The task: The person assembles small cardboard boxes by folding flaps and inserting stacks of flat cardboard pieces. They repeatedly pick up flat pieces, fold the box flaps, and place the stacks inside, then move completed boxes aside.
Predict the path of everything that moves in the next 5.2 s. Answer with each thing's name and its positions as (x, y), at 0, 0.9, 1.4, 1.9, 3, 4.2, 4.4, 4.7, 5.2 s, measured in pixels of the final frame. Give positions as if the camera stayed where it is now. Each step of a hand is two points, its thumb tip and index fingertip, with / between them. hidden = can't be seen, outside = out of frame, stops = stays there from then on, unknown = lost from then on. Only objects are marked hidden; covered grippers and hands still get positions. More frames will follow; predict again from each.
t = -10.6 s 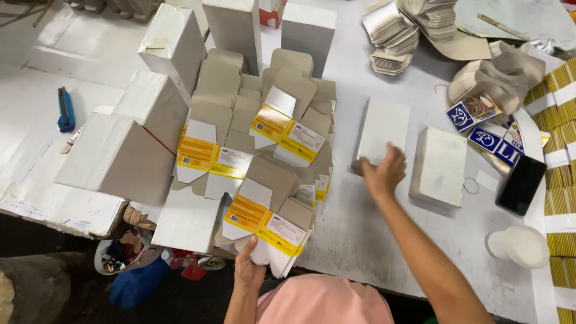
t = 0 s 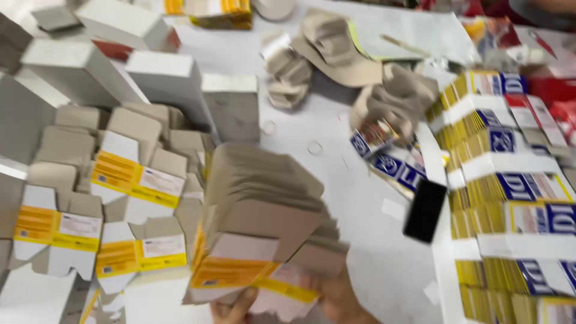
thick stack of flat LDI cartons: (265, 236) (350, 286) (345, 278) (345, 265) (370, 270) (362, 237) (360, 236) (361, 234) (363, 232)
left hand: (265, 289)/(242, 270) (340, 317)/(308, 255) (314, 310)/(297, 264) (324, 307)/(302, 268) (338, 296)/(320, 252) (355, 232)/(330, 218) (353, 228)/(330, 218) (349, 222)/(330, 218) (339, 218)/(330, 223)
right hand: (307, 283)/(302, 242) (374, 317)/(390, 257) (377, 299)/(386, 263) (368, 302)/(380, 278) (384, 300)/(389, 280) (393, 240)/(391, 232) (386, 236)/(385, 232) (389, 232)/(395, 225) (393, 231)/(395, 223)

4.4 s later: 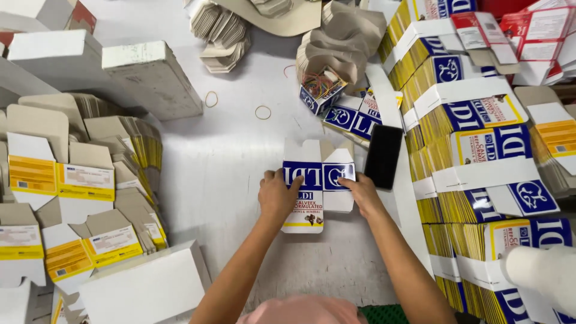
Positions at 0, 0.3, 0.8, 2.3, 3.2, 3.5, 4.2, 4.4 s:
thick stack of flat LDI cartons: (315, 184) (316, 181) (318, 179) (311, 180) (297, 188) stops
clean white block: (144, 286) (144, 286) (144, 286) (144, 286) (143, 294) (186, 307) (214, 293) (214, 293)
left hand: (301, 177)/(281, 171) (296, 171)/(280, 172) (288, 169)/(283, 176) (274, 174)/(264, 169) outside/(35, 318) (85, 297)/(54, 285) (81, 295)/(51, 284) (82, 295)/(56, 288)
right hand: (340, 179)/(341, 176) (341, 174)/(349, 166) (346, 172)/(350, 164) (363, 184)/(376, 169) outside/(104, 287) outside/(151, 305) (67, 188)/(77, 157) (78, 168)/(74, 147)

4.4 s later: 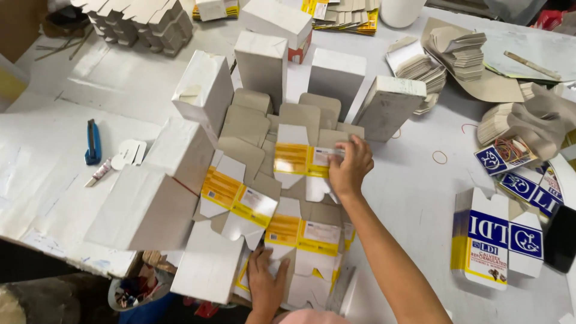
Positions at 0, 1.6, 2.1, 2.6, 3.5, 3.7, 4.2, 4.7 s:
loose pile of flat yellow-striped cartons: (306, 198) hidden hidden (292, 237) (317, 231) (318, 225) (316, 230) (327, 226)

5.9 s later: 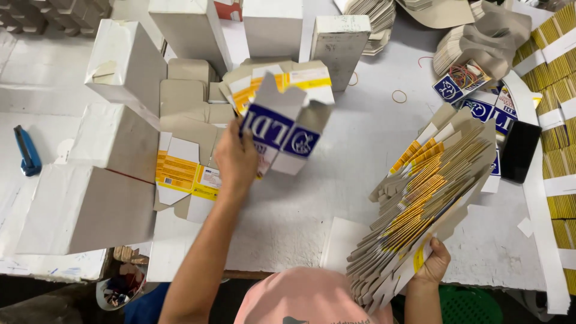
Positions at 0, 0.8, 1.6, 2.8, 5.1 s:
loose pile of flat yellow-striped cartons: (423, 202) (423, 205) (350, 214) (285, 187) outside
single flat LDI carton: (281, 131) (256, 211) (352, 223) hidden hidden
left hand: (248, 131)/(243, 121) (235, 172)/(244, 162) (327, 226)/(307, 174) (271, 215)/(242, 205) unknown
right hand: (433, 241)/(426, 217) (428, 240)/(420, 218) (381, 228)/(392, 191) (307, 201)/(308, 181) outside

